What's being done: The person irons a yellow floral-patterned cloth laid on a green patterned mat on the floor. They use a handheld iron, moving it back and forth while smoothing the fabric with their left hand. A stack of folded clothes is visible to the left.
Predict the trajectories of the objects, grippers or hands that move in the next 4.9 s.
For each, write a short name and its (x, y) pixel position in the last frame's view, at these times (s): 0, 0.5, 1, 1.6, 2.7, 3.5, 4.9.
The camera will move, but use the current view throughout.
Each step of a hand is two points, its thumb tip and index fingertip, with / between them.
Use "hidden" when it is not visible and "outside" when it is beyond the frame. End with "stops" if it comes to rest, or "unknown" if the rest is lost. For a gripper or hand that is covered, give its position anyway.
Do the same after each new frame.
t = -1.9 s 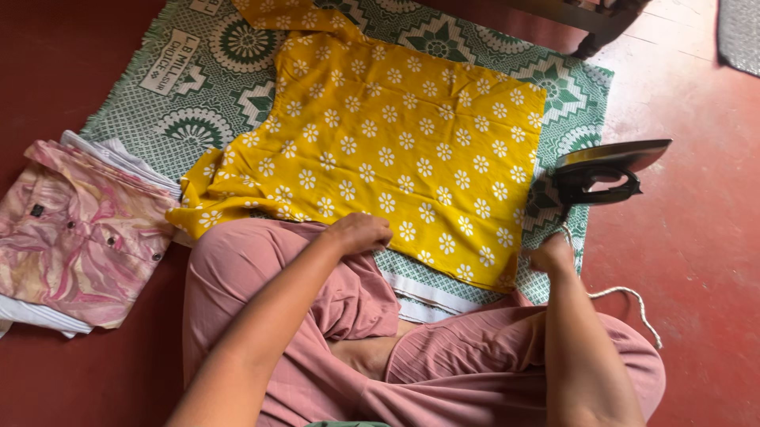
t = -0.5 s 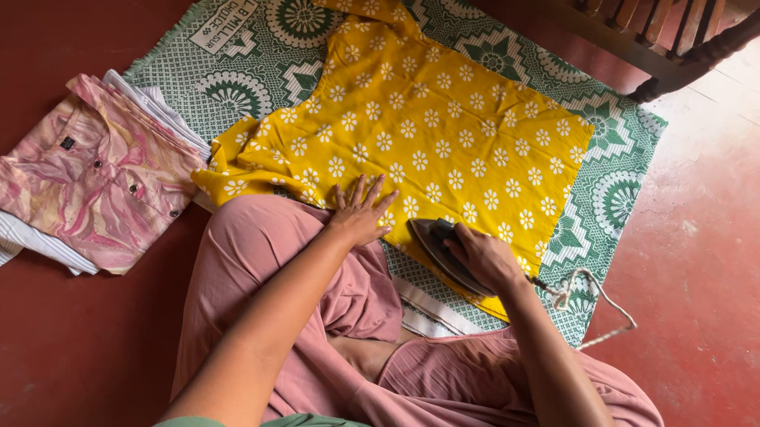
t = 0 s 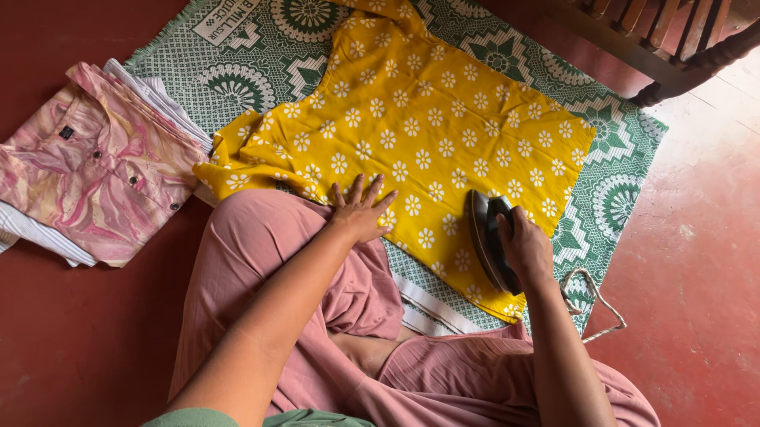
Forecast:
black corded iron: (494, 241) (477, 252) (494, 242) (474, 254) (485, 263) (488, 242) (495, 245)
right hand: (499, 217)/(513, 223) (476, 236)/(488, 236) (500, 217)/(511, 224) (474, 243)/(485, 242) (485, 259)/(493, 253) (490, 223)/(501, 226) (497, 224)/(510, 228)

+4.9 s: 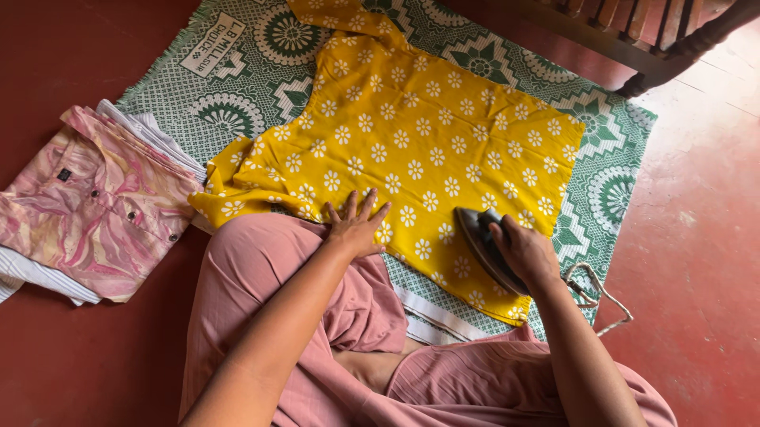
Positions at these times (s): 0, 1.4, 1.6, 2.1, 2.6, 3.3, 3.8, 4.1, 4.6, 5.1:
black corded iron: (493, 249) (458, 267) (452, 264) (425, 249) (410, 246) (427, 250) (423, 242) (418, 244) (382, 238) (378, 239)
left hand: (382, 252)/(389, 203) (342, 225)/(354, 217) (321, 199)/(320, 180) (283, 189)/(275, 163) (345, 246)/(342, 236) (362, 270)/(363, 262) (369, 292)/(367, 294) (338, 230)/(339, 229) (302, 214)/(306, 213) (302, 212)/(305, 209)
right hand: (492, 229)/(505, 231) (453, 265)/(462, 255) (447, 260)/(459, 253) (418, 244)/(428, 236) (398, 238)/(409, 230) (409, 241)/(420, 232) (409, 231)/(419, 217) (406, 234)/(418, 226) (368, 237)/(374, 221) (365, 237)/(371, 221)

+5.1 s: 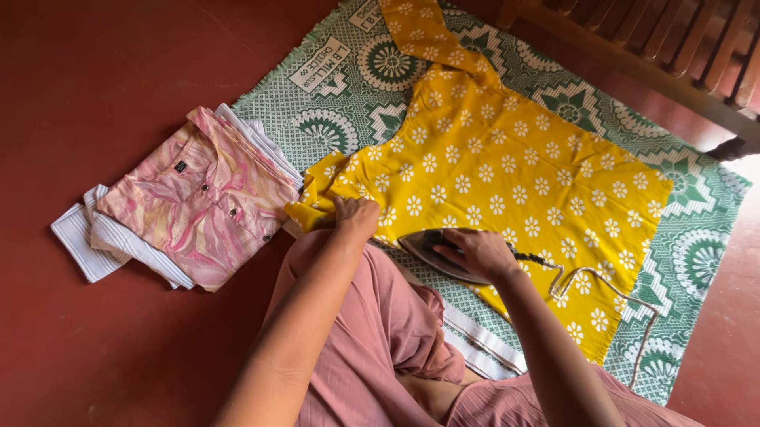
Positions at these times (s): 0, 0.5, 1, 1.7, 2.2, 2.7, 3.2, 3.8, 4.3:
black corded iron: (449, 254) (483, 272) (504, 282) (456, 260) (445, 252) (458, 248) (483, 252) (509, 282) (496, 286)
right hand: (437, 250)/(443, 235) (474, 265)/(486, 258) (497, 276)/(507, 269) (445, 257)/(452, 246) (430, 245)/(444, 239) (449, 232)/(463, 229) (478, 238)/(492, 236) (504, 276)/(514, 269) (488, 282)/(500, 277)

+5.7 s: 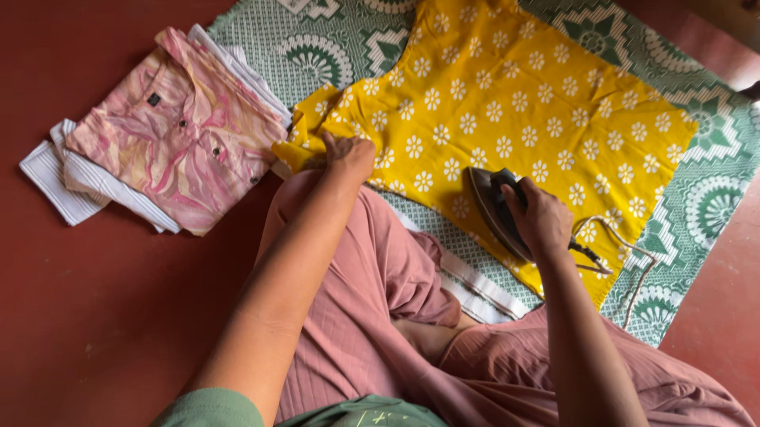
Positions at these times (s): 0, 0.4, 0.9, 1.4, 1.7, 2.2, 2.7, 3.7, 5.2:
black corded iron: (503, 211) (496, 213) (481, 199) (488, 196) (487, 188) (467, 196) (469, 190) (470, 193) (473, 208)
yellow floral top: (489, 110) (488, 110) (449, 129) stops
left hand: (361, 157)/(364, 155) (364, 157)/(368, 157) (393, 153)/(392, 134) (384, 167)/(396, 135) (379, 168)/(393, 139) (378, 167)/(393, 138) (376, 168)/(393, 135) (374, 166)/(392, 135) (372, 172)/(385, 143)
right hand: (504, 189)/(521, 194) (492, 196)/(508, 194) (479, 184)/(498, 180) (492, 187)/(509, 186) (493, 173)/(511, 179) (465, 188)/(480, 184) (473, 177)/(487, 175) (475, 183)/(489, 180) (472, 206)/(480, 196)

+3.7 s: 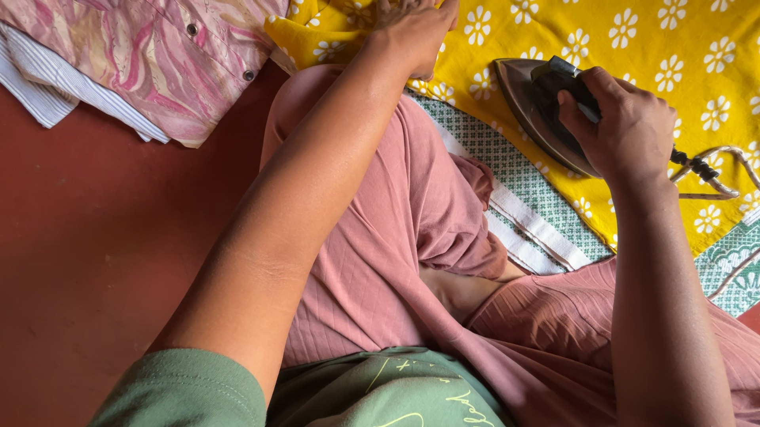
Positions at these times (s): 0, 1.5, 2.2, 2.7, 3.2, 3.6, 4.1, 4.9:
black corded iron: (553, 114) (553, 136) (521, 112) (575, 138) (599, 164) (601, 165) (604, 156) (580, 145)
left hand: (419, 67)/(448, 18) (415, 76)/(437, 31) (414, 79)/(437, 28) (416, 75)/(439, 32) (418, 82)/(440, 38) (418, 69)/(440, 52) stops
right hand: (566, 101)/(587, 96) (553, 133)/(566, 119) (513, 112)/(524, 94) (578, 128)/(592, 118) (602, 158)/(619, 149) (605, 154)/(623, 149) (611, 136)/(633, 140) (581, 131)/(604, 126)

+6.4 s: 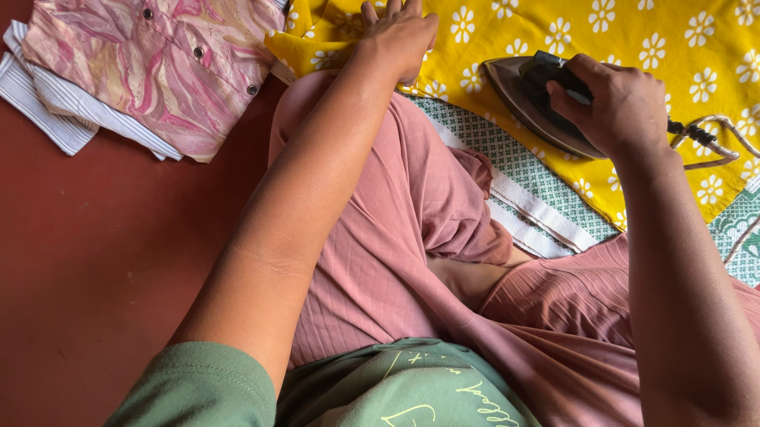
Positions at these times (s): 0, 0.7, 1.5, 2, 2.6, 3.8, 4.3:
black corded iron: (546, 103) (541, 125) (543, 122) (506, 92) (583, 136) (643, 144) (600, 137)
left hand: (402, 66)/(425, 42) (405, 67)/(424, 47) (403, 58)/(416, 21) (402, 61)/(410, 17) (401, 44)/(415, 15) (496, 131)/(513, 74) (497, 132)/(503, 76)
right hand: (548, 91)/(573, 83) (543, 124)/(556, 106) (538, 124)/(549, 108) (489, 99)/(497, 76) (582, 132)/(592, 115) (659, 116)/(674, 119) (601, 118)/(612, 115)

